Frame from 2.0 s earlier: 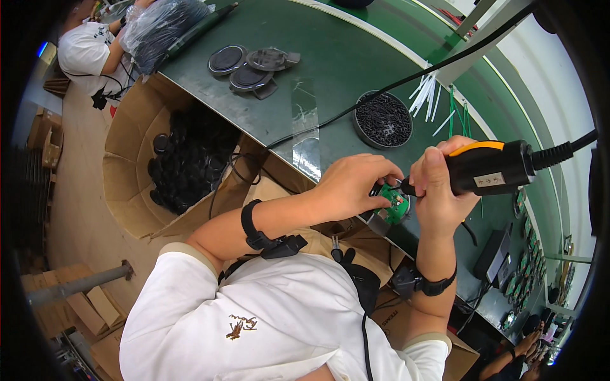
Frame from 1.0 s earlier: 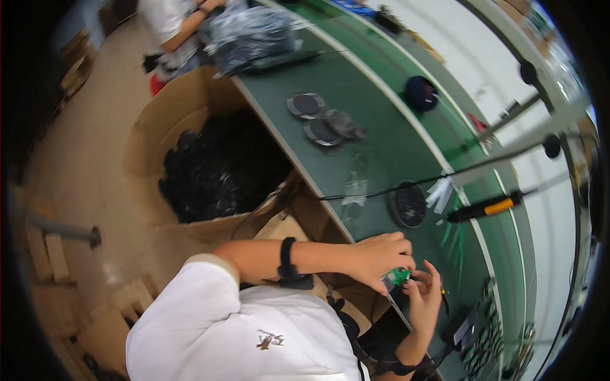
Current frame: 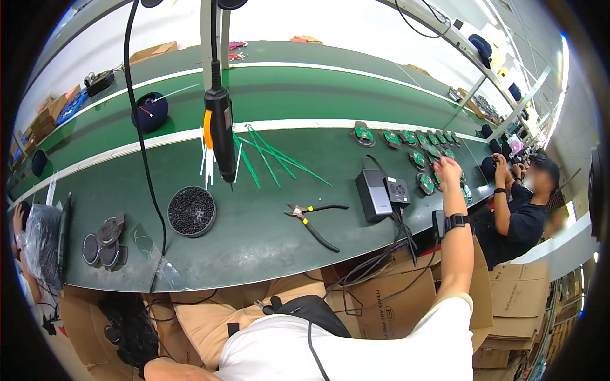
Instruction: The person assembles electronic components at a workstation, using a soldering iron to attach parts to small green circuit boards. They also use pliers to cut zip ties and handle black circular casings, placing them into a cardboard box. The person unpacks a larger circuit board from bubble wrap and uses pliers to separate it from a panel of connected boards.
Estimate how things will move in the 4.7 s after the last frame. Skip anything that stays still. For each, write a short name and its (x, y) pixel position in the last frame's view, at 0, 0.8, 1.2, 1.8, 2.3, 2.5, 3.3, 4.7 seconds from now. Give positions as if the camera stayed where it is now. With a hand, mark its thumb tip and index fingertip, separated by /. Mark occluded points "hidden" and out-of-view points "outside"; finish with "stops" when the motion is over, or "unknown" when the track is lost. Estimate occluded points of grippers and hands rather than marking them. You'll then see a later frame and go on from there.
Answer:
navy ball-shaped speaker housing: (150, 112) (150, 112) (150, 112) (182, 105) (261, 71) (286, 104) (235, 234) (230, 233)
white zip tie: (175, 92) (175, 92) (175, 92) hidden hidden hidden (263, 253) (306, 226)
black and yellow cutting pliers: (307, 215) (307, 215) (307, 215) (307, 215) (307, 215) (307, 215) (307, 215) (294, 240)
left hand: outside outside outside (222, 285)/(216, 287) (221, 278)/(217, 279) (222, 278)/(216, 280) (268, 249)/(266, 243) (272, 251)/(264, 226)
right hand: (441, 157)/(442, 156) (447, 157)/(447, 158) (275, 100)/(275, 99) (197, 99)/(186, 88) (279, 76)/(281, 67) (325, 110)/(323, 97) (285, 236)/(284, 233) (295, 250)/(297, 235)

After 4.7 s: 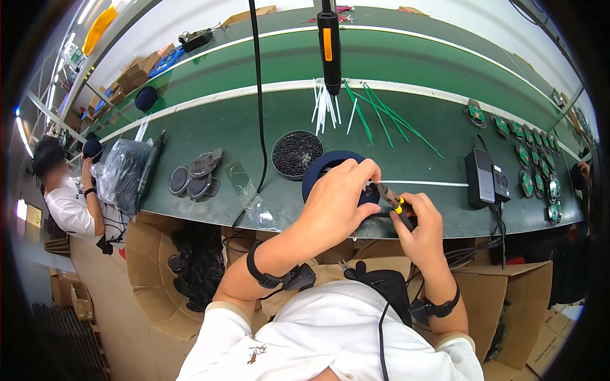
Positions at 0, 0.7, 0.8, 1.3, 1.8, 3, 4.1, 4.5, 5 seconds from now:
navy ball-shaped speaker housing: (335, 181) (336, 181) (336, 181) (348, 190) (344, 186) (419, 57) (447, 65) stops
white zip tie: (422, 183) (424, 190) (425, 183) (376, 130) (314, 123) hidden hidden hidden hidden
black and yellow cutting pliers: (396, 204) (391, 203) (391, 203) (422, 176) stops
grey round plastic casing: (205, 164) (205, 164) (205, 164) (205, 164) (205, 164) (205, 164) (339, 199) (324, 198) (320, 193)
left hand: (375, 208)/(373, 179) (376, 206)/(375, 182) (378, 200)/(374, 183) (344, 173)/(343, 170) (314, 135)/(311, 127) (282, 186)/(281, 182) (167, 234)/(166, 220) (217, 285)/(217, 276) (239, 286)/(241, 281)
right hand: (395, 215)/(401, 198) (391, 213)/(395, 196) (390, 213)/(394, 197) (418, 189)/(432, 163) (359, 225)/(366, 191) (429, 54)/(427, 38) (374, 198)/(365, 192) (369, 199)/(379, 195) (371, 200)/(379, 193)

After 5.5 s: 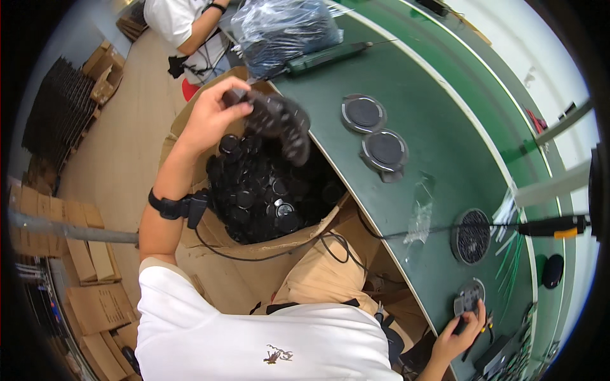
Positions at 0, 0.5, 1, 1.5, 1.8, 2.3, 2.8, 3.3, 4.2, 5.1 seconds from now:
bunch of black round casings: (276, 119) (340, 79) stops
red bubble-wrapped pack of circuit boards: hidden hidden hidden hidden hidden hidden hidden (409, 362) outside (469, 315)
left hand: (250, 109)/(250, 98) (323, 100)/(336, 84) (405, 230)/(415, 231) (432, 319)/(440, 320) (421, 322)/(432, 322) (411, 338)/(426, 332) (419, 340)/(429, 334) (430, 334)/(438, 330) outside (452, 296)/(469, 290)
right hand: (460, 322)/(464, 317) (456, 314)/(464, 310) (416, 366)/(420, 365) (396, 347)/(398, 346) (409, 326)/(409, 325) (417, 318)/(416, 319) (429, 321)/(427, 322) (429, 370)/(430, 363) outside/(447, 376) (444, 347)/(442, 347)

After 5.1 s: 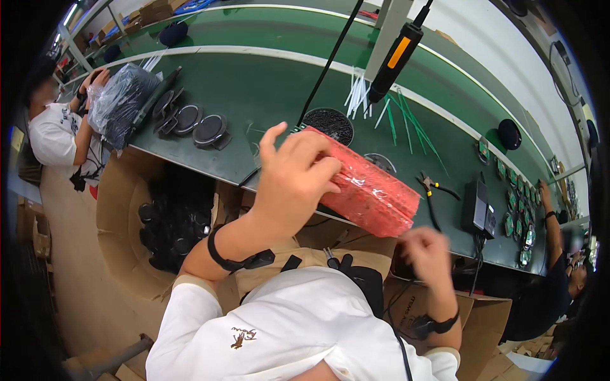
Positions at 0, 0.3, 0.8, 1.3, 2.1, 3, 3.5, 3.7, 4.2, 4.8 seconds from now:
black and yellow cutting pliers: (431, 188) (438, 189) (420, 201) (409, 196) (448, 180) (431, 220) (421, 200) (419, 194) (448, 172) (417, 174)
red bubble-wrapped pack of circuit boards: (360, 186) (360, 181) (354, 181) (345, 179) (347, 178) (360, 178) stops
left hand: (327, 184)/(324, 165) (346, 196)/(342, 167) (353, 202)/(338, 174) (357, 200)/(342, 172) (356, 198)/(342, 171) (363, 208)/(349, 187) (365, 209)/(352, 185) (366, 208)/(350, 187) (364, 209)/(350, 190) (349, 224)/(337, 213)
right hand: (404, 236)/(404, 238) (438, 192)/(445, 189) (417, 218)/(427, 214) (412, 211)/(433, 214) (439, 193)/(459, 191) (433, 237)/(434, 230) (426, 219)/(446, 215) (423, 210)/(448, 208) (428, 182)/(444, 187) (403, 184)/(408, 171)

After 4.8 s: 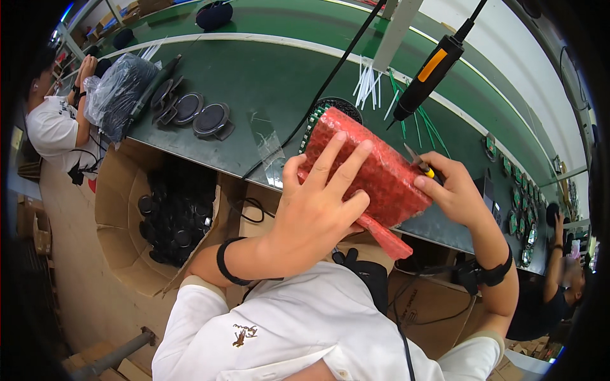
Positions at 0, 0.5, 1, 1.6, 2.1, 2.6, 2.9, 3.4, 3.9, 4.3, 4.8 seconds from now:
black and yellow cutting pliers: (428, 170) (444, 168) (442, 171) (440, 174) (440, 174) (441, 174) (461, 190) (391, 233) (392, 240) (398, 221) (389, 231)
red bubble-wrapped pack of circuit boards: (370, 173) (361, 175) (248, 94) (280, 63) stops
large green circuit board panel: hidden hidden (208, 130) (240, 55) (237, 50) (162, 29) (283, 141) (332, 144) (342, 155) (346, 158) (343, 171)
left hand: (358, 221)/(347, 210) (347, 210)/(340, 212) (171, 145)/(174, 124) (211, 66)/(228, 62) (247, 65)/(230, 55) (135, 45)/(147, 37) (257, 157)/(253, 126) (310, 176)/(296, 138) (308, 165)/(314, 142) (305, 171)/(310, 151) (300, 157)/(314, 144)
right hand: (414, 181)/(418, 167) (431, 180)/(443, 154) (315, 109)/(316, 94) (295, 64)/(303, 70) (322, 211)/(306, 185) (440, 184)/(449, 179) (442, 197)/(460, 176) (372, 243)/(372, 226) (371, 251)/(363, 240) (380, 228)/(376, 216) (373, 244)/(364, 238)

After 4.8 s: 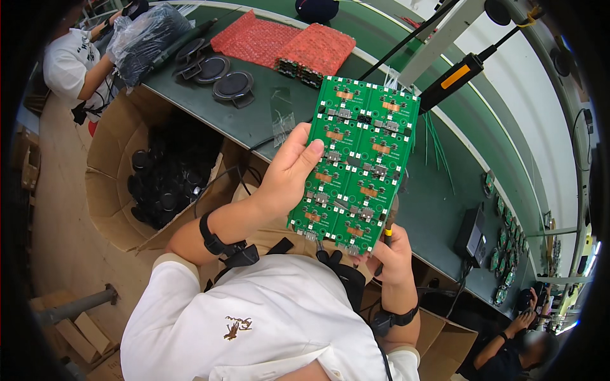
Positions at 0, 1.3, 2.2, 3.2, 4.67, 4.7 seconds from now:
black and yellow cutting pliers: (388, 231) (394, 218) (400, 210) (457, 142) (380, 228) (380, 228)
large green circuit board panel: (356, 164) (351, 189) (347, 195) (338, 198) (344, 122) (344, 122)
left hand: (318, 140)/(334, 132) (320, 147)/(338, 142) (323, 166)/(340, 157) (315, 159)/(332, 153) (305, 115)/(307, 95) (305, 113)/(307, 94)
right hand: (367, 243)/(360, 234) (370, 225)/(365, 210) (379, 213)/(376, 196) (453, 150)/(458, 149) (365, 237)/(370, 210) (362, 238)/(366, 212)

